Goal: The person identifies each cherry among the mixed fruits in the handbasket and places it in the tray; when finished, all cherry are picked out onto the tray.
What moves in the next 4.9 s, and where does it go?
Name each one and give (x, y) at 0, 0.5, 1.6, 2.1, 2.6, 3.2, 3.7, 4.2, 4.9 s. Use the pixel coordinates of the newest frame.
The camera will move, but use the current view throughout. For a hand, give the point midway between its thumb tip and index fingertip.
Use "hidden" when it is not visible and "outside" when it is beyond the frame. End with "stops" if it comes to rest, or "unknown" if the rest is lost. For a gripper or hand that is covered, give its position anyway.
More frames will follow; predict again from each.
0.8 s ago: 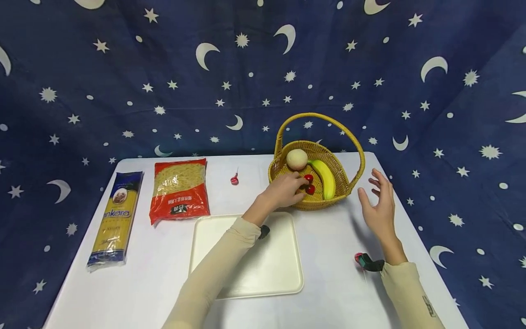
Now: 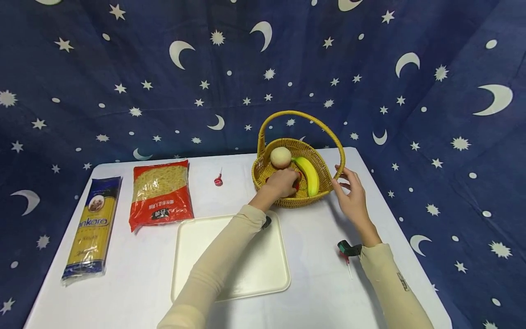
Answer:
red cherry: hidden hidden (283, 177) (229, 192) (191, 223) (193, 235) hidden hidden (194, 236)
left hand: (299, 186) (300, 189) (290, 179) (236, 194) (196, 223) (199, 235) (206, 216) (238, 183) (291, 168)

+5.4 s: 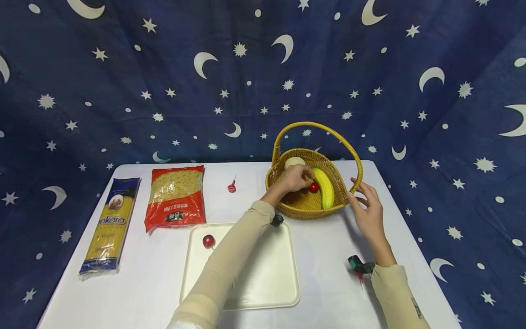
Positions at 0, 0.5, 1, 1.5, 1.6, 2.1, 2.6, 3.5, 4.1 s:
dark red cherry: hidden hidden hidden (303, 180) (299, 179) (267, 194) (230, 220) (229, 241) (227, 242)
left hand: (314, 182) (309, 192) (312, 191) (312, 182) (308, 181) (277, 194) (239, 219) (240, 240) (274, 202)

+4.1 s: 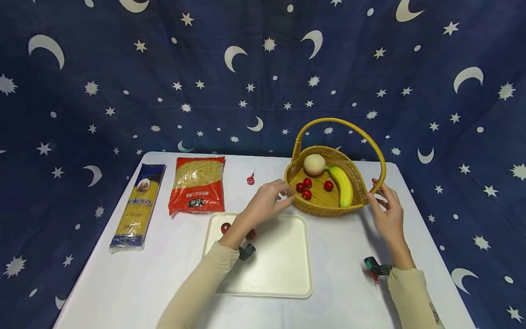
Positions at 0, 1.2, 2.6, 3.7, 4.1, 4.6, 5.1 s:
red cherry: (307, 195) hidden (280, 188) (270, 228) (268, 229) (265, 228) (261, 228)
left hand: (296, 197) (314, 197) (288, 191) (278, 231) (279, 230) (282, 212) (304, 190)

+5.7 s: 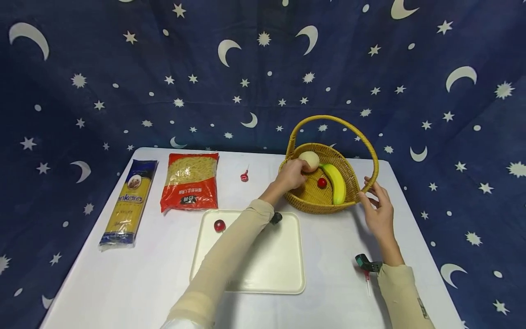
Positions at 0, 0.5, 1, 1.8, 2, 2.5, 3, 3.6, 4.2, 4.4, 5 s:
red cherry: hidden hidden (309, 179) (285, 179) (272, 184) (227, 209) (215, 239) (211, 244) stops
left hand: (310, 174) (306, 183) (311, 181) (292, 178) (279, 184) (234, 210) (221, 242) (224, 243) (261, 207) (276, 197) (305, 179)

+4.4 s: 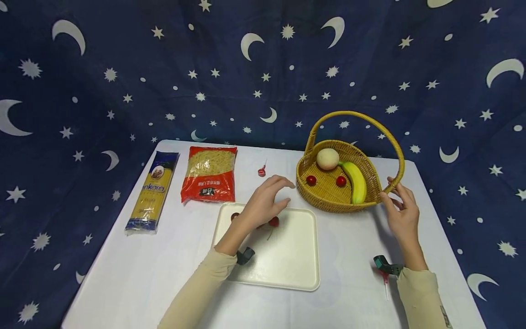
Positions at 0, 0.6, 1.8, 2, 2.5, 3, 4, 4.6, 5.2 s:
red cherry: (311, 180) hidden hidden (329, 177) (315, 178) (269, 202) (254, 240) (256, 242) (258, 244)
left hand: (294, 194) (325, 177) (325, 183) (330, 180) (323, 178) (277, 202) (257, 242) (261, 229) (294, 197)

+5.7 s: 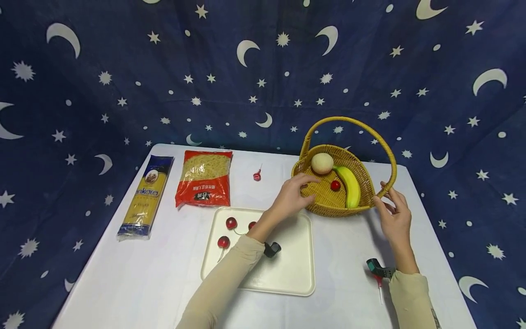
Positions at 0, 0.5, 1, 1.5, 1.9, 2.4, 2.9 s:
red cherry: (335, 186) (335, 186) (335, 185) (334, 185) (332, 178) (295, 188) (272, 230)
left hand: (321, 189) (346, 185) (336, 196) (341, 188) (340, 179) (304, 189) (279, 232)

